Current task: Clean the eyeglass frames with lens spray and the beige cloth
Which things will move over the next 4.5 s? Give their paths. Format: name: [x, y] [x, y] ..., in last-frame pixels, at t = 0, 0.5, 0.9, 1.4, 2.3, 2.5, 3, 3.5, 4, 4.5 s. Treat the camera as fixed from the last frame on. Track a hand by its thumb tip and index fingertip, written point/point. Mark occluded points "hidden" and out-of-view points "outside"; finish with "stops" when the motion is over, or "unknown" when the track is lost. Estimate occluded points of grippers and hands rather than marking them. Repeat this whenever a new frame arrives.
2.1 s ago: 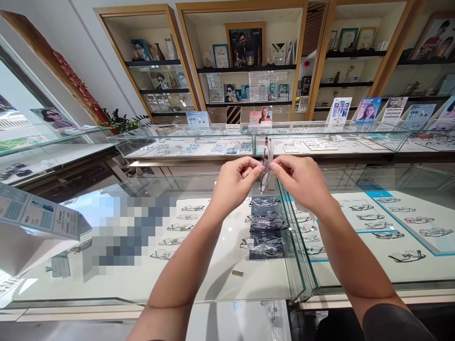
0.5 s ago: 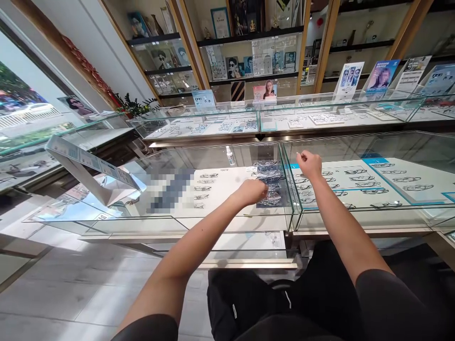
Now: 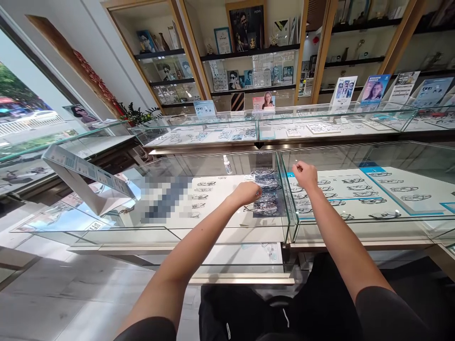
dark-browed eyeglasses: [267, 195] [264, 169] [259, 159] [258, 161] [259, 162] [259, 163] [255, 163] [259, 162] [269, 157] [268, 157]
small white lens spray bottle: [227, 165] [227, 165] [227, 165] [227, 165] [227, 165] [227, 165] [227, 165] [227, 165] [224, 160] [235, 158]
left hand: [258, 196]/[259, 197] [263, 166]/[262, 170] [259, 159]/[260, 161] [257, 161]/[258, 162] [259, 164]/[259, 164] [254, 160]/[254, 161] [255, 162]/[255, 164] [259, 164]/[261, 166] [230, 156]/[224, 150] [241, 158]/[239, 159]
right hand: [294, 166]/[298, 172] [279, 163]/[286, 173] [263, 161]/[263, 164] [266, 161]/[266, 166] [266, 163]/[264, 162] [268, 162]/[268, 164] [262, 167]/[263, 163] [258, 170]/[258, 170] [268, 161]/[268, 159] [267, 159]/[266, 160]

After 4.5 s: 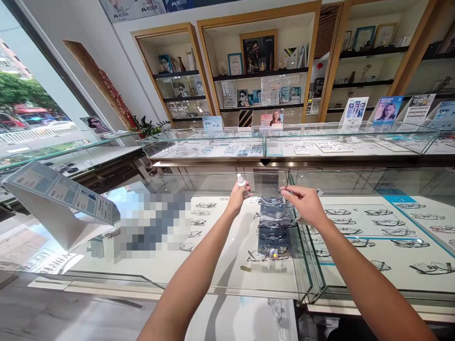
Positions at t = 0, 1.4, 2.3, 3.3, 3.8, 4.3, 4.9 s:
dark-browed eyeglasses: [287, 189] [281, 191] [292, 186] [310, 177] [300, 192] [293, 188] [285, 193]
small white lens spray bottle: [242, 184] [268, 204] [232, 187] stops
beige cleaning cloth: hidden hidden [304, 214] [296, 211] [284, 216] [274, 206] [272, 204]
left hand: [249, 185]/[247, 185] [278, 204]/[271, 210] [236, 190]/[234, 188] [296, 220]/[296, 220] [282, 219]/[278, 216] [272, 196]/[273, 200] [275, 196]/[274, 199]
right hand: [283, 192]/[280, 190] [278, 193]/[274, 199] [293, 181]/[286, 185] [317, 171]/[301, 174] [306, 183]/[302, 197] [295, 185]/[288, 192] [283, 190]/[280, 199]

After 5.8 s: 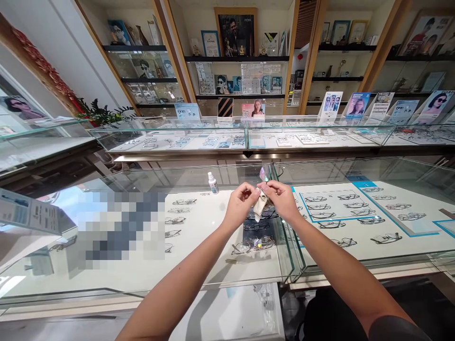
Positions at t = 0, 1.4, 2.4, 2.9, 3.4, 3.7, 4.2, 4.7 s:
left hand: [262, 190]/[255, 197] [270, 199]/[265, 205] [269, 200]/[265, 199] [266, 194]/[266, 198] [265, 193]/[264, 200] [268, 201]/[267, 201] [265, 198]/[267, 198] [258, 189]/[265, 198]

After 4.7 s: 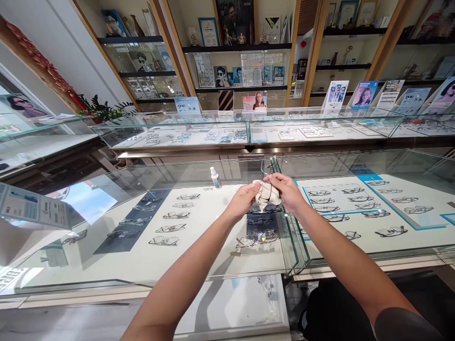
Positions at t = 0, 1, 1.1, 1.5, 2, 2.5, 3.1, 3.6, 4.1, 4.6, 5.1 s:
dark-browed eyeglasses: [271, 180] [260, 190] [260, 189] [258, 189] [256, 188] [255, 194] [258, 192] [259, 189] [272, 181] [270, 182] [265, 182]
beige cleaning cloth: [266, 195] [256, 185] [255, 185] [252, 181] [251, 181] [252, 184] [253, 183] [252, 184] [256, 186] [267, 196] [268, 197]
left hand: [262, 183]/[268, 192] [260, 182]/[261, 186] [260, 182]/[260, 184] [260, 181]/[258, 183] [260, 181]/[257, 180] [261, 183]/[257, 187] [263, 189]/[257, 185] [259, 188]/[257, 182] [248, 172]/[256, 180] [268, 191]/[263, 191] [265, 192]/[260, 191]
right hand: [269, 177]/[265, 181] [262, 190]/[261, 197] [262, 189]/[261, 196] [258, 191]/[257, 197] [258, 191]/[257, 196] [255, 196]/[253, 202] [258, 194]/[259, 201] [261, 190]/[262, 196] [272, 177]/[272, 184] [273, 176]/[271, 182] [268, 180]/[267, 187]

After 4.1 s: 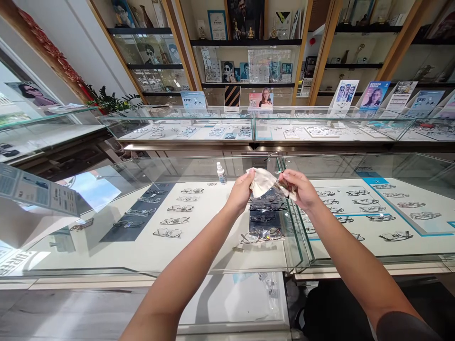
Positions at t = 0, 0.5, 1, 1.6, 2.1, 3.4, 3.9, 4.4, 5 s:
dark-browed eyeglasses: [280, 178] [278, 179] [273, 179] [275, 178] [273, 180] [255, 171] [249, 169] [254, 170] [264, 166]
beige cleaning cloth: [264, 183] [274, 193] [275, 194] [281, 194] [281, 195] hidden hidden hidden hidden
left hand: [256, 167]/[263, 176] [275, 188]/[269, 188] [272, 189]/[267, 187] [282, 205]/[259, 160] [284, 206]/[260, 164] [271, 184]/[235, 159] [263, 179]/[227, 158] [271, 183]/[236, 160] [256, 172]/[243, 156]
right hand: [281, 174]/[279, 181] [282, 173]/[279, 179] [277, 177]/[274, 184] [277, 177]/[277, 185] [276, 179]/[275, 187] [279, 179]/[275, 179] [273, 179]/[276, 175] [279, 178]/[276, 176] [289, 173]/[287, 174]

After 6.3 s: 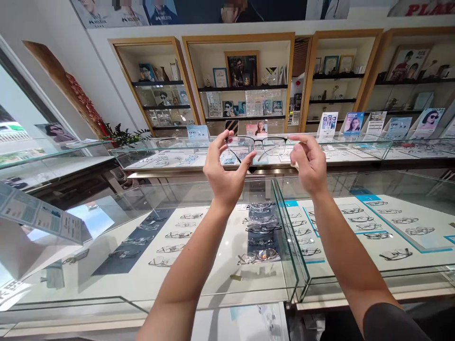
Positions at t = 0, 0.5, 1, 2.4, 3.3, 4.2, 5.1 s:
left hand: [256, 155]/[230, 132] [253, 156]/[231, 138] [257, 158]/[237, 142] [252, 158]/[240, 142] [254, 158]/[240, 140] [254, 159]/[236, 142] [255, 159]/[234, 145]
right hand: [295, 146]/[288, 141] [268, 162]/[275, 148] [271, 161]/[280, 152] [276, 157]/[281, 145] [277, 156]/[283, 142] [270, 159]/[277, 143] [273, 158]/[277, 139]

